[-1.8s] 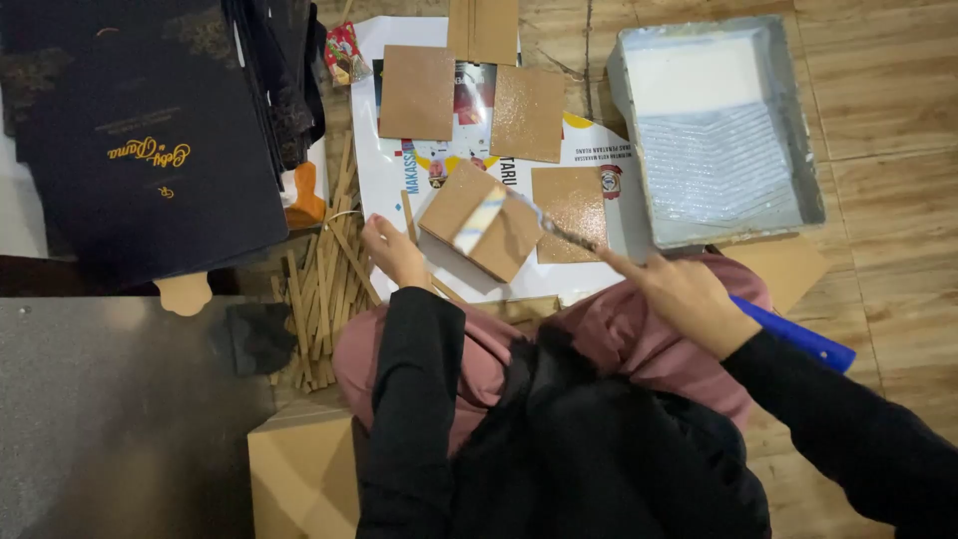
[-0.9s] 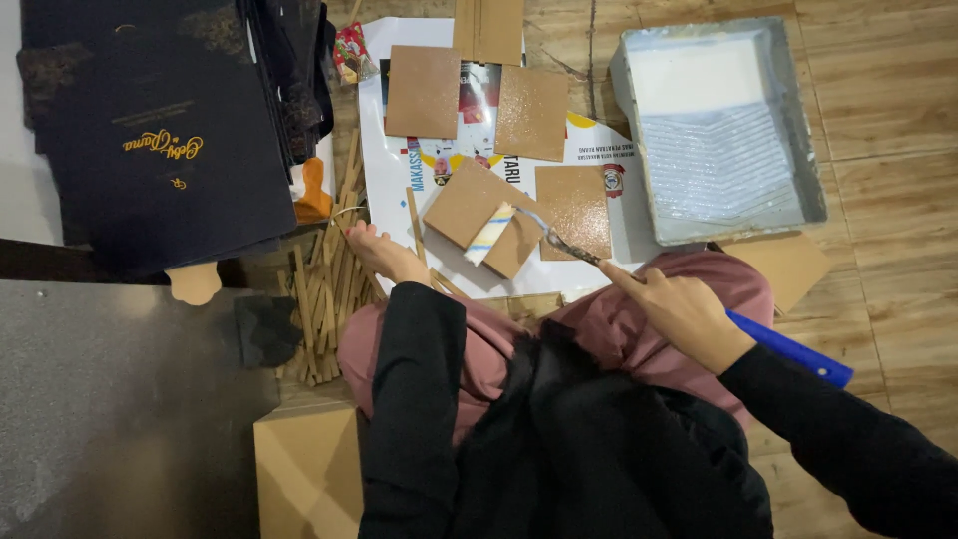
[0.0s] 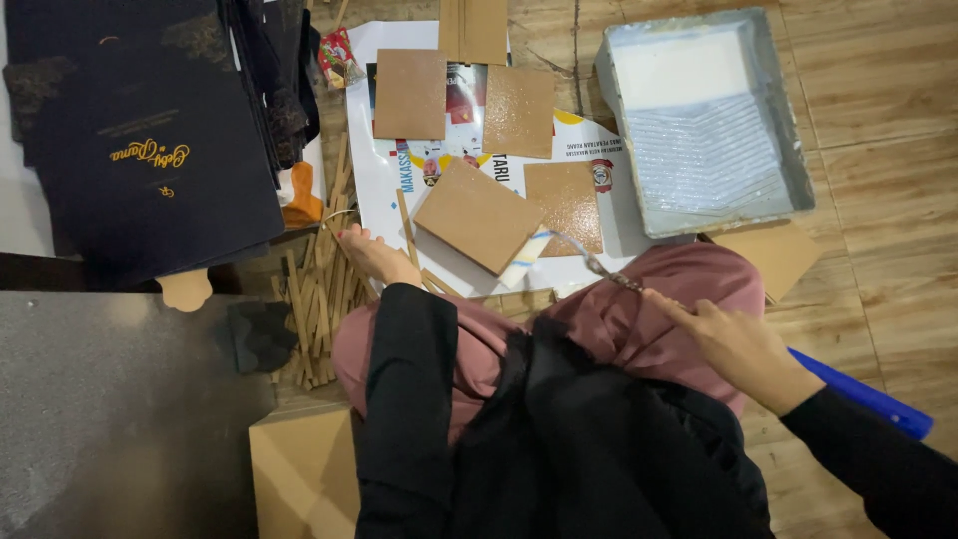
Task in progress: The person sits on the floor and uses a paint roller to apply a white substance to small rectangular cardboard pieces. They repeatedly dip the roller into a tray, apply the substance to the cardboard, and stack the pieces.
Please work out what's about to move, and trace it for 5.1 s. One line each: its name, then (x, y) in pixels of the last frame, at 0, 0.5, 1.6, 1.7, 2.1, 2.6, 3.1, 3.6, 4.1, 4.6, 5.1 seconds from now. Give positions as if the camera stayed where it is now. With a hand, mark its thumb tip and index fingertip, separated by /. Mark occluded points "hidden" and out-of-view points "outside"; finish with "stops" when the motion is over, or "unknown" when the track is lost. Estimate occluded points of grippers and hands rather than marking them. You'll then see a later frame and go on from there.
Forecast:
paint roller with blue handle: (696, 320) (616, 239) (815, 227) (802, 237) (791, 237) stops
left hand: (345, 239)/(357, 221) (344, 229)/(355, 224) (411, 221)/(402, 223) (415, 222)/(407, 225) (424, 243)/(422, 256) (439, 245)/(443, 254) (441, 237)/(447, 244) (440, 236)/(447, 244) (440, 238)/(447, 244) (438, 239)/(443, 242) (435, 244)/(437, 236)
right hand: (703, 329)/(652, 285) (630, 240)/(585, 215) (835, 262)/(855, 214) (825, 266)/(833, 228) (701, 216)/(689, 189) (530, 208)/(527, 205) (533, 207)/(532, 206) (533, 206)/(536, 206) (530, 209)/(535, 211) (531, 214)/(534, 215) (544, 238)/(536, 228)

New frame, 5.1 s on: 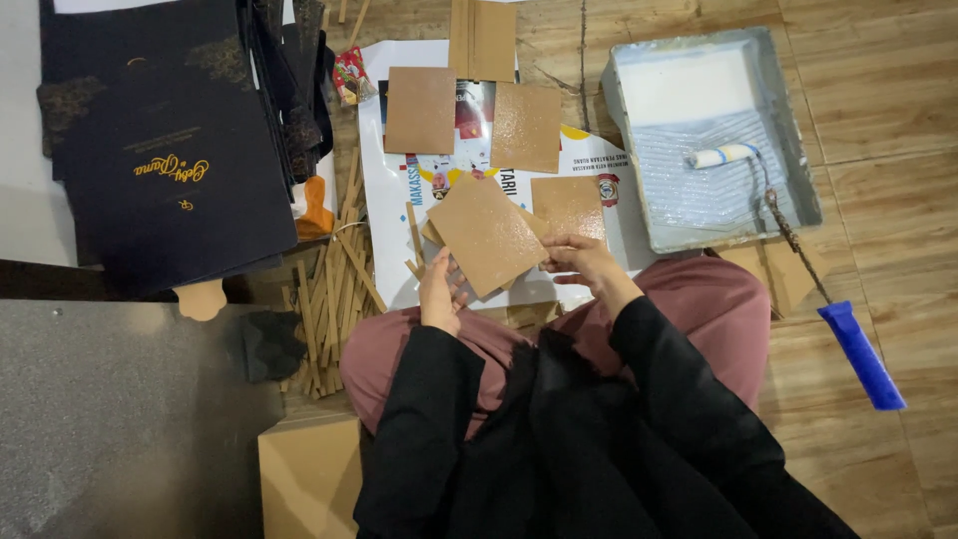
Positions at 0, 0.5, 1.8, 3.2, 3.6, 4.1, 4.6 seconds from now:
plain brown cardboard rectangle: (486, 235) (493, 238) (452, 142) (456, 132) stops
cardboard rectangle with ridged strips: (482, 39) (482, 39) (482, 39) (489, 30) (483, 20) (534, 7) outside
left hand: (445, 258)/(446, 249) (465, 261)/(458, 252) (428, 194)/(420, 182) (434, 182)/(429, 174) stops
right hand: (553, 252)/(545, 242) (560, 262)/(556, 256) (561, 138)/(560, 139) (525, 39)/(531, 40) (516, 19)/(523, 8) (579, 19)/(577, 22) (602, 27)/(615, 20)

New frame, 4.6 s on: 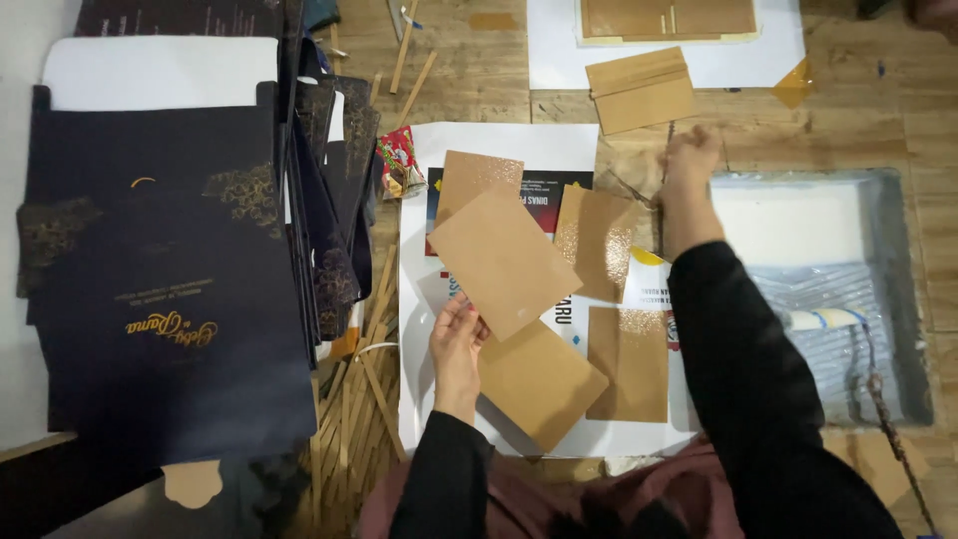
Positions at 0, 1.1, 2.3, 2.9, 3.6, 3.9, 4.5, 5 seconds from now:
plain brown cardboard rectangle: (504, 262) (520, 218) (464, 155) hidden hidden hidden hidden hidden
thin cardboard strip: hidden hidden hidden hidden (452, 404) (509, 432) (499, 378) (498, 385)
left hand: (476, 310)/(467, 293) (473, 320)/(455, 291) (368, 356)/(390, 375) (379, 405)/(348, 437) (472, 453)/(477, 438) (520, 465)/(513, 455) (410, 378)/(399, 362) (440, 375)/(437, 376)
right hand: (683, 136)/(698, 128) (603, 255)/(600, 246) (623, 445)/(610, 428) (628, 499)/(614, 486) (556, 504)/(547, 477) (539, 486)/(538, 476) (543, 418)/(538, 411) (528, 430)/(530, 418)

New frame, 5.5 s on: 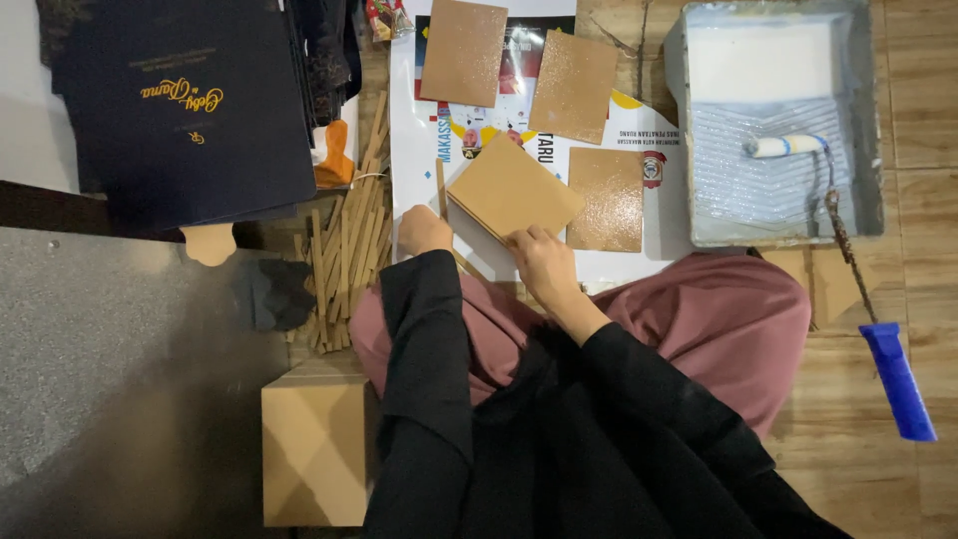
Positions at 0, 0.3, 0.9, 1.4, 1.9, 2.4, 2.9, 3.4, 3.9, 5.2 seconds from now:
thin cardboard strip: (442, 202) (442, 202) (439, 208) (426, 186) (484, 209) (509, 193) (509, 233) (500, 227) (502, 213) (490, 217)
thin cardboard strip: hidden hidden hidden hidden hidden hidden (439, 255) (421, 240) hidden (415, 241)
left hand: (431, 226)/(430, 226) (433, 228)/(432, 226) (437, 219)/(427, 221) (431, 205)/(430, 207) (463, 203)/(464, 206) (446, 234)/(451, 230) (444, 246)/(449, 247) (396, 212)/(402, 226) (455, 196)/(449, 166) (471, 215)/(449, 188)
right hand: (512, 250)/(513, 242) (512, 250)/(513, 241) (522, 243)/(522, 238) (524, 238)/(523, 236) (500, 234)/(503, 232) (539, 232)/(540, 222) (534, 278)/(539, 269) (532, 265)/(530, 266) (543, 238)/(546, 230) (527, 240)/(521, 235)

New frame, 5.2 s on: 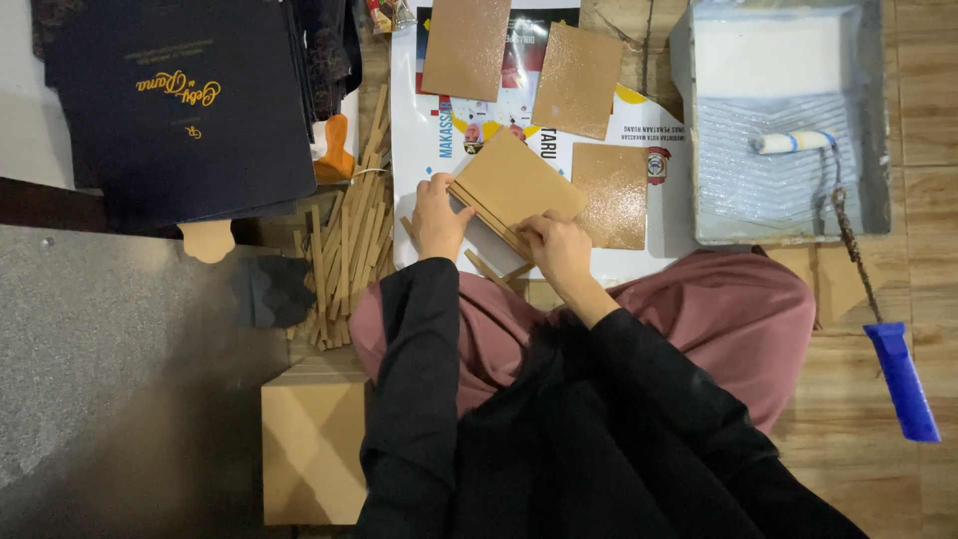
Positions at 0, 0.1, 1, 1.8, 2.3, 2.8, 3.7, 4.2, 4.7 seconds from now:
thin cardboard strip: (486, 271) (486, 271) (486, 271) (510, 242) (512, 191) (498, 212) stops
thin cardboard strip: (518, 273) (518, 273) (518, 273) (518, 273) (518, 273) (518, 273) (518, 273) (535, 257) (553, 240)
left hand: (472, 212)/(450, 184) (472, 211)/(450, 184) (444, 195)/(415, 173) (474, 197)/(469, 189) (472, 213)/(447, 183) (485, 228)/(449, 189) (483, 220)/(439, 178) (442, 184)/(406, 166) (444, 183)/(425, 168)
right hand: (528, 237)/(522, 232) (528, 237)/(522, 232) (534, 289)/(531, 279) (537, 277)/(535, 268) (542, 224)/(543, 215) (529, 227)/(525, 222) (542, 255)/(539, 253) (536, 293)/(535, 291) (565, 264)/(567, 260)

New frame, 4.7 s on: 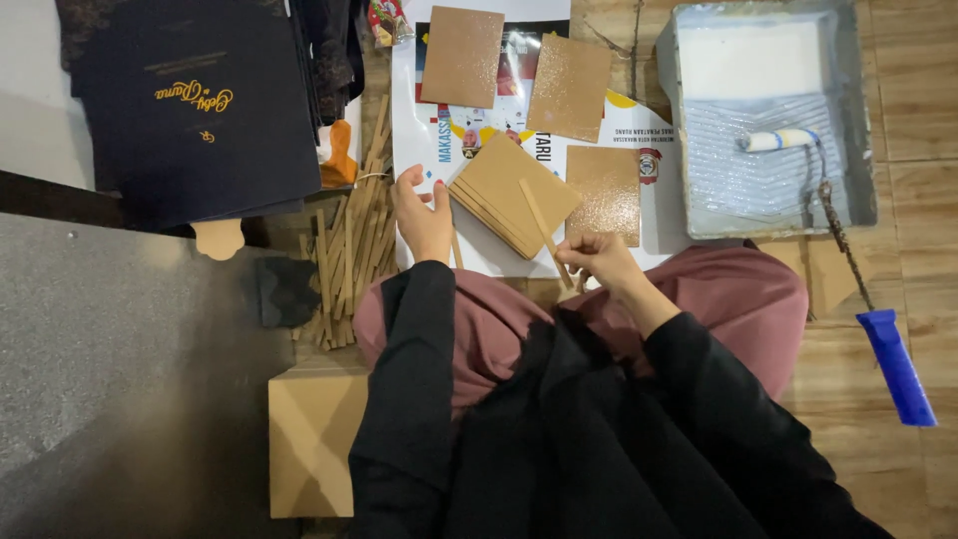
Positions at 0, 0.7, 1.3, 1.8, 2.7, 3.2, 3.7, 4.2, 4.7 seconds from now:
thin cardboard strip: (455, 246) (447, 222) (445, 220) (441, 221) (452, 205) hidden hidden hidden hidden
thin cardboard strip: (545, 234) (497, 193) (497, 200) (497, 204) (492, 204) (492, 204) (492, 204) (492, 204) hidden
thin cardboard strip: hidden hidden hidden hidden hidden hidden hidden (365, 243) (484, 198)
left hand: (438, 184)/(420, 171) (444, 233)/(441, 236) (444, 233)/(442, 234) (436, 235)/(434, 235) (404, 215)/(407, 210) (363, 242)/(346, 240) (370, 228)/(371, 203) (371, 220)/(365, 223) (451, 165)/(443, 166)
right hand: (558, 257)/(560, 254) (522, 214)/(522, 208) (523, 215)/(521, 212) (531, 214)/(530, 211) (484, 254)/(484, 246) (462, 280)/(456, 272) (474, 288)/(470, 283) (480, 281)/(474, 276) (496, 217)/(499, 193)

